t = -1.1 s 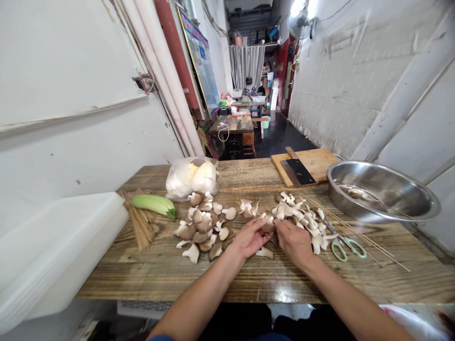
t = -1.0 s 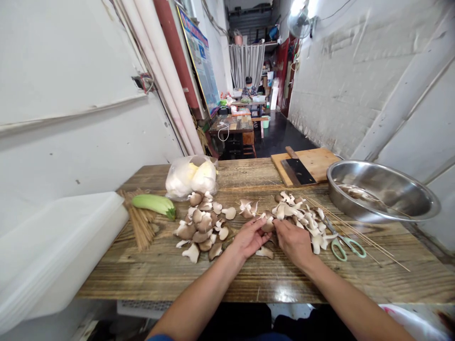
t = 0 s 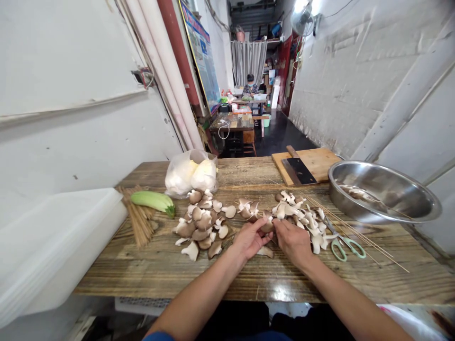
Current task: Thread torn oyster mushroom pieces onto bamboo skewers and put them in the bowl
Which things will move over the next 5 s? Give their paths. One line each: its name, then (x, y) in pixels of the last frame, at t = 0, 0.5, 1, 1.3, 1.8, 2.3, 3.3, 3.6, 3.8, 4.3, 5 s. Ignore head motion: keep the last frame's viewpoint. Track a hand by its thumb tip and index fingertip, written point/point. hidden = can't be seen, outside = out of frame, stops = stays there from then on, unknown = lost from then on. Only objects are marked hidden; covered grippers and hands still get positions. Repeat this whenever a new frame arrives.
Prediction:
bamboo skewer loaded with mushrooms: (259, 215) (259, 215) (255, 214) (254, 214) (269, 202) (273, 202) (275, 200) (266, 208) (262, 211) (274, 201) (274, 201)
thin torn mushroom strip: hidden hidden hidden hidden (255, 239) (255, 239) (256, 228) (241, 205) (235, 202) (249, 216) (261, 222)
left hand: (268, 219)/(266, 219) (266, 217)/(265, 218) (269, 220)/(265, 221) (262, 216)/(258, 218) (253, 212)/(253, 214) (239, 207)/(239, 203) (256, 231)/(250, 233) (243, 209)/(237, 209) (237, 204)/(232, 203) (246, 216)/(247, 213) (262, 225)/(261, 223)
right hand: (278, 227)/(274, 224) (278, 227)/(273, 223) (275, 227)/(271, 229) (275, 227)/(272, 230) (287, 220)/(282, 215) (292, 217)/(287, 212) (294, 215)/(289, 211) (286, 221)/(282, 217) (284, 223)/(278, 220) (293, 216)/(289, 210) (293, 217)/(288, 211)

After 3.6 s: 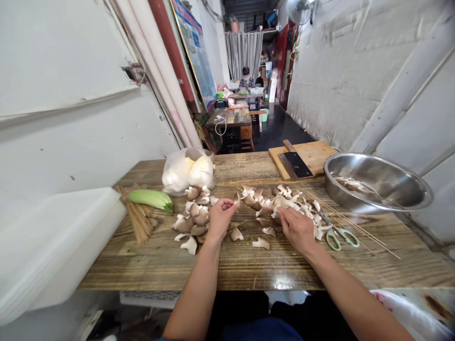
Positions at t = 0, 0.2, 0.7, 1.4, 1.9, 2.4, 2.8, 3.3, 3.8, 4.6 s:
bamboo skewer loaded with mushrooms: (262, 202) (258, 205) (269, 195) (269, 195) (259, 204) (267, 195) (267, 196) (266, 197) (290, 218) (300, 255)
thin torn mushroom strip: (237, 200) (231, 197) (246, 210) (257, 216) (231, 194) (250, 210) (248, 211) stops
left hand: (240, 203)/(234, 203) (233, 198)/(228, 198) (243, 210)/(243, 208) (259, 218)/(257, 217) (233, 198)/(230, 199) (249, 213)/(250, 214) (260, 222)/(264, 219) (256, 242)/(257, 239) (241, 255)/(243, 260) (254, 226)/(256, 221)
right hand: (282, 213)/(277, 210) (279, 216)/(274, 213) (288, 209)/(284, 203) (288, 209)/(284, 204) (281, 214)/(277, 211) (287, 210)/(283, 204) (286, 209)/(283, 205) (286, 210)/(283, 206) (316, 240)/(313, 233) (335, 293)/(328, 280)

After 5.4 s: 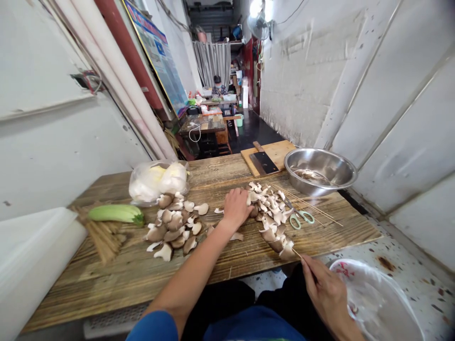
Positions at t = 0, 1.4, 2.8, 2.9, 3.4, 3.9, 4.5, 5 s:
bamboo skewer loaded with mushrooms: (277, 240) (270, 240) (260, 228) (260, 228) (259, 230) (266, 227) (265, 229) (259, 234)
brown-capped torn mushroom piece: (250, 201) (231, 207) (232, 218) (231, 219) (233, 218) (224, 222) hidden hidden
small white mushroom piece: hidden hidden hidden hidden hidden hidden (233, 212) (240, 223)
left hand: (252, 206)/(247, 198) (232, 211)/(228, 210) (234, 215)/(231, 213) (234, 215)/(232, 214) (235, 215)/(232, 214) (225, 223)/(226, 222) (232, 216)/(237, 215) (239, 220)/(241, 217)
right hand: (305, 265)/(299, 257) (296, 264)/(292, 257) (283, 252)/(279, 246) (284, 253)/(279, 247) (284, 253)/(279, 247) (291, 251)/(288, 245) (290, 252)/(286, 246) (284, 254)/(279, 248)

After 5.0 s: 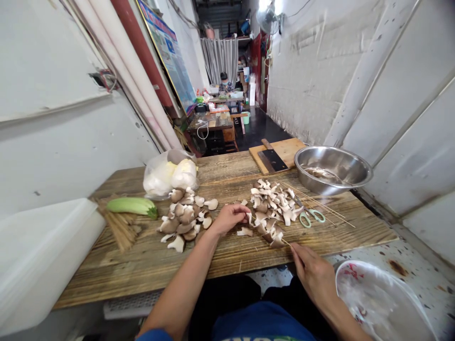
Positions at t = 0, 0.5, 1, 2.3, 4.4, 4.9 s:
bamboo skewer loaded with mushrooms: (269, 230) (269, 229) (269, 228) (267, 228) (311, 169) (325, 171)
left hand: (249, 216)/(250, 213) (247, 214)/(245, 210) (247, 213)/(245, 211) (252, 215)/(245, 206) (242, 235)/(239, 232) unknown
right hand: (295, 251)/(289, 245) (295, 251)/(290, 245) (294, 251)/(290, 245) (293, 249)/(288, 243) (325, 175)/(327, 179) (324, 209)/(327, 205)

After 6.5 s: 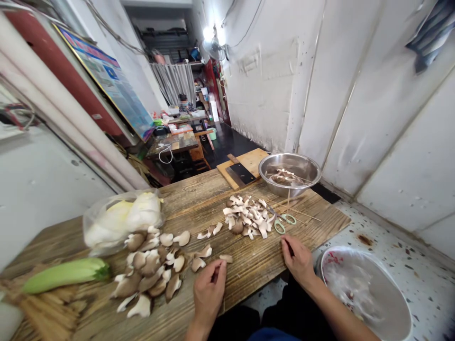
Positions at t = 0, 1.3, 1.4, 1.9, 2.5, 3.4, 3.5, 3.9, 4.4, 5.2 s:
bare bamboo skewer: (288, 210) (238, 173) (226, 176) (204, 205) (219, 202) (211, 196) (213, 192) (208, 201) (210, 206) (203, 216)
small tan mushroom piece: hidden hidden hidden hidden hidden (201, 207) (199, 207) (198, 207) (190, 209) (177, 209)
left hand: (224, 265)/(225, 261) (227, 217)/(226, 214) (227, 217)/(228, 214) (224, 227)/(229, 220) (227, 225)/(232, 223) (204, 214)/(204, 212) (204, 215)/(204, 212) (203, 216)/(203, 213) (198, 213)/(198, 213) (184, 214)/(183, 214)
right hand: (284, 243)/(280, 238) (239, 207)/(235, 209) (231, 211)/(226, 212) (224, 232)/(217, 230) (227, 228)/(220, 217) (231, 222)/(223, 214) (232, 222)/(224, 212) (232, 222)/(224, 217) (230, 222)/(222, 217) (226, 227)/(216, 220)

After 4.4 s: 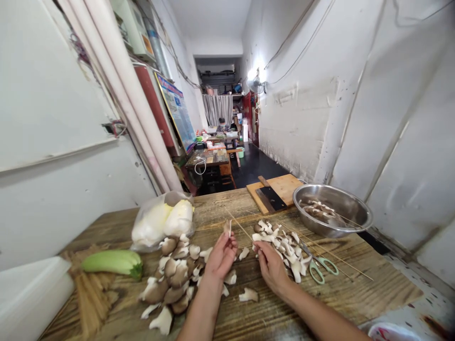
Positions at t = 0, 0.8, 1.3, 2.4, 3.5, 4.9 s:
bare bamboo skewer: (243, 229) (235, 238) (272, 211) (256, 217) (258, 235) (276, 278)
small tan mushroom piece: (227, 228) (215, 225) (229, 231) (238, 250) (234, 251) (234, 251)
left hand: (230, 233)/(229, 233) (216, 231)/(215, 230) (230, 234)/(228, 230) (244, 261)/(241, 255) (242, 300)/(245, 301) (243, 305)/(242, 302)
right hand: (262, 252)/(254, 244) (257, 256)/(248, 246) (280, 239)/(276, 228) (273, 241)/(267, 232) (283, 263)/(274, 255) (302, 302)/(295, 289)

